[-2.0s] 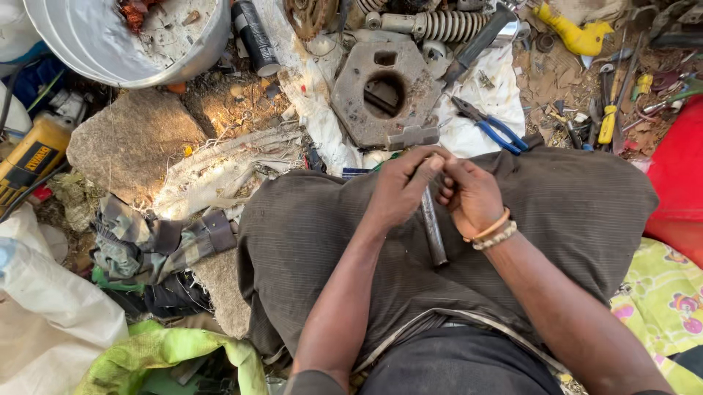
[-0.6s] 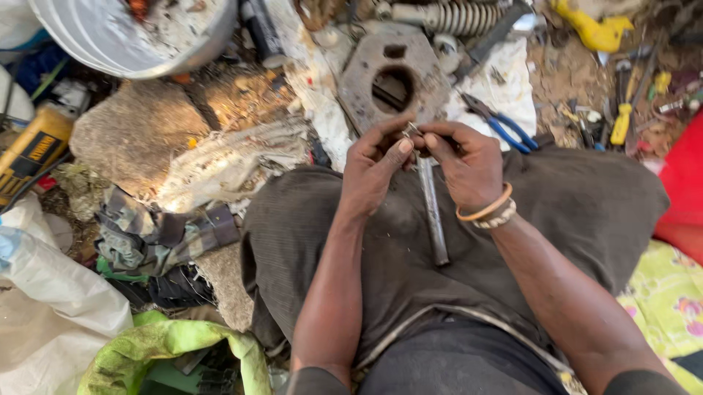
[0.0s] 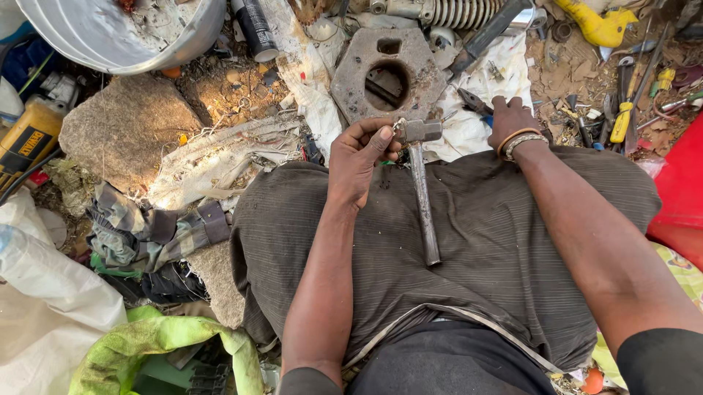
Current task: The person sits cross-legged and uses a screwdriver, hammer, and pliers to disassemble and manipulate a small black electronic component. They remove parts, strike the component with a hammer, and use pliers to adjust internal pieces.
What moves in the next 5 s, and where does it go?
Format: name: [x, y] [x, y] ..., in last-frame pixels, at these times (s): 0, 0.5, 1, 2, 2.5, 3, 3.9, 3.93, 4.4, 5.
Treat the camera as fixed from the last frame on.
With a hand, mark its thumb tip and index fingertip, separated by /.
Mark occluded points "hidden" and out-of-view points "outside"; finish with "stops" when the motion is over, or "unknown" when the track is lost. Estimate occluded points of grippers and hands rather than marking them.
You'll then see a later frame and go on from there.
blue-handled pliers: [481, 109] [498, 93] [443, 149] [443, 151] [458, 166] [451, 165] [450, 199] [450, 202] [453, 200] [460, 152]
small metal contact piece: [398, 127] [394, 117] [393, 121] [397, 122] [416, 133] [424, 129] [427, 152] [428, 153] [414, 131] [411, 129]
left hand: [387, 131]/[390, 121] [384, 128]/[384, 111] [383, 128]/[384, 119] [399, 134]/[398, 109] [412, 147]/[420, 120] [417, 136]/[431, 116] [407, 158]/[430, 139] [407, 158]/[432, 139] [403, 140]/[409, 112] [404, 142]/[412, 116]
right hand: [493, 136]/[499, 107] [481, 125]/[487, 123] [450, 166]/[448, 136] [460, 164]/[464, 140] [463, 183]/[464, 173] [460, 184]/[460, 163] [452, 220]/[436, 219] [453, 223]/[435, 223] [450, 208]/[434, 193] [477, 167]/[473, 137]

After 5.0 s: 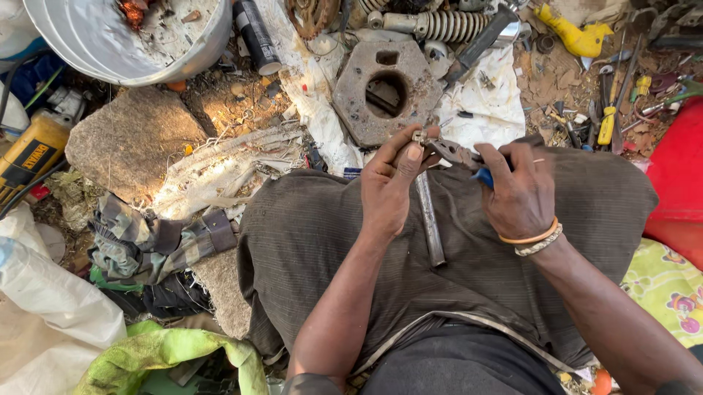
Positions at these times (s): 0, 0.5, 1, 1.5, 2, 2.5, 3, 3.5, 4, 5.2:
blue-handled pliers: [467, 160] [456, 184] [457, 198] [471, 183] [490, 173] [274, 304] [434, 139] [527, 119] [540, 120] [507, 120]
metal-handled hammer: [424, 195] [424, 195] [424, 195] [424, 195] [424, 195] [424, 195] [424, 195] [424, 195] [424, 195] [458, 174]
small metal contact piece: [420, 138] [418, 152] [429, 150] [431, 160] [388, 134] [381, 130] [335, 129] hidden hidden hidden
left hand: [415, 151]/[420, 126] [404, 151]/[423, 135] [420, 157]/[432, 144] [423, 162]/[432, 173] [390, 140]/[394, 140] [385, 130]/[385, 130] [329, 142]/[341, 123] [182, 37]/[165, 31] [421, 100]/[408, 106] [389, 147]/[388, 144]
right hand: [483, 174]/[480, 145] [450, 206]/[443, 192] [466, 216]/[442, 227] [471, 196]/[465, 190] [476, 182]/[471, 174] [308, 274]/[274, 268] [431, 151]/[419, 143] [524, 120]/[519, 117] [547, 111]/[529, 119] [436, 180]/[435, 185]

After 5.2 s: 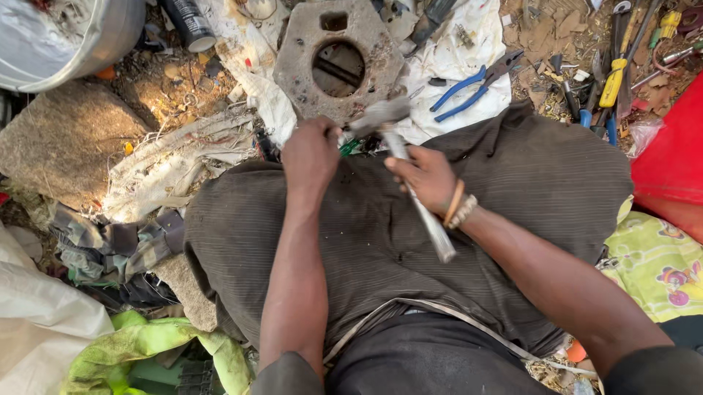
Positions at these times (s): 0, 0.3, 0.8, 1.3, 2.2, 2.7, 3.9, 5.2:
metal-handled hammer: [406, 165] [425, 180] [414, 199] [414, 199] [415, 185] [423, 175] [419, 156] [439, 176]
small black electronic component: hidden hidden [391, 145] [397, 131] [344, 109] hidden [354, 117] [344, 107]
green-handled screwdriver: [351, 147] [376, 121] [364, 141] stops
left hand: [336, 133]/[336, 128] [370, 144]/[371, 137] [384, 142]/[376, 132] [392, 144]/[387, 120] [354, 127]/[351, 97] [353, 125]/[349, 90] [364, 137]/[343, 98] [346, 106]/[341, 96]
right hand: [390, 165]/[393, 169] [413, 165]/[415, 168] [406, 139]/[406, 118] [419, 125]/[404, 119] [402, 170]/[424, 141] [406, 159]/[407, 166] [405, 170]/[423, 127] [436, 160]/[429, 156]

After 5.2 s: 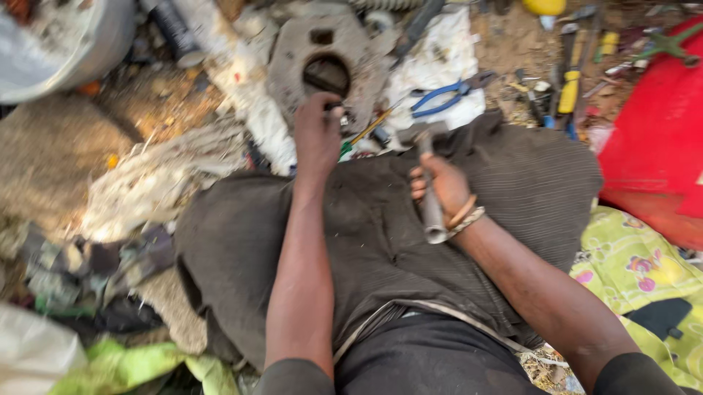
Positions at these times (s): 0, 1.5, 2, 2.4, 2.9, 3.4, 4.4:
metal-handled hammer: [428, 176] [406, 192] [408, 180] [409, 178] [413, 163] [413, 162] [379, 157]
small black electronic component: [338, 110] [346, 113] [360, 113] [361, 115] [351, 119] [341, 123] [341, 117]
left hand: [340, 110]/[335, 100] [349, 121]/[347, 93] [351, 119]/[351, 110] [354, 119]/[348, 107] [349, 125]/[358, 88] [332, 129]/[340, 106] [332, 120]/[338, 108]
right hand: [425, 160]/[417, 158] [394, 123]/[402, 112] [397, 168]/[433, 140] [400, 177]/[415, 160] [399, 180]/[401, 164] [398, 180]/[404, 154] [378, 187]/[397, 146]

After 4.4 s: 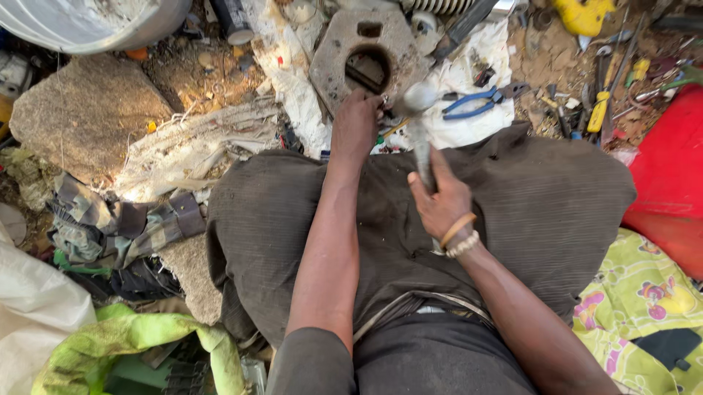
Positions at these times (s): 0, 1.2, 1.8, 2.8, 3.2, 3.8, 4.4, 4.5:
metal-handled hammer: [421, 145] [437, 142] [435, 139] [447, 157] [413, 152] [444, 151] [429, 151] [428, 153]
small black electronic component: [384, 105] [389, 113] [387, 117] [343, 94] [300, 78] [373, 108] [351, 116] [356, 119]
left hand: [374, 108]/[381, 97] [381, 119]/[378, 98] [355, 109]/[358, 77] [353, 109]/[345, 92] [319, 89]/[296, 81] [371, 119]/[370, 106] [358, 119]/[354, 110] [358, 115]/[352, 110]
right hand: [414, 175]/[437, 138] [423, 174]/[448, 139] [421, 166]/[448, 131] [434, 168]/[444, 147] [408, 164]/[406, 145] [431, 171]/[439, 144] [417, 176]/[428, 144] [415, 175]/[427, 143]

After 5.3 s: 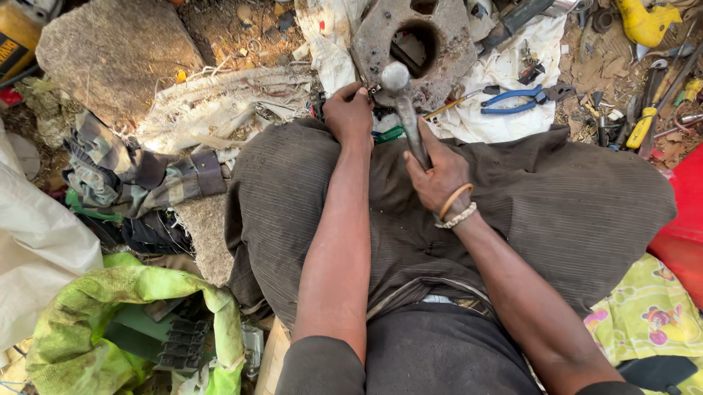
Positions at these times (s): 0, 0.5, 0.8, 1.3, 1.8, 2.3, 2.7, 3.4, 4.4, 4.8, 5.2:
metal-handled hammer: [410, 123] [424, 115] [416, 125] [442, 142] [452, 158] [452, 158] [445, 153] [431, 126] [424, 113] [426, 109] [412, 115]
small black electronic component: [372, 91] [371, 83] [375, 88] [397, 76] [413, 86] [449, 112] [377, 93] [377, 91] [379, 83] [377, 78] [370, 93]
left hand: [363, 91]/[361, 86] [361, 85]/[360, 83] [363, 86]/[359, 82] [388, 80]/[389, 68] [402, 84]/[407, 69] [454, 119]/[457, 104] [388, 101]/[383, 86] [361, 93]/[361, 85] [366, 82]/[368, 85] [363, 81]/[365, 85] [360, 83]/[362, 91]
right hand: [407, 155]/[425, 114] [415, 148]/[437, 112] [409, 153]/[427, 118] [442, 152]/[435, 138] [448, 143]/[453, 126] [457, 129]/[461, 115] [432, 153]/[455, 132] [420, 151]/[442, 112] [421, 142]/[436, 105] [423, 140]/[439, 103] [419, 146]/[434, 110]

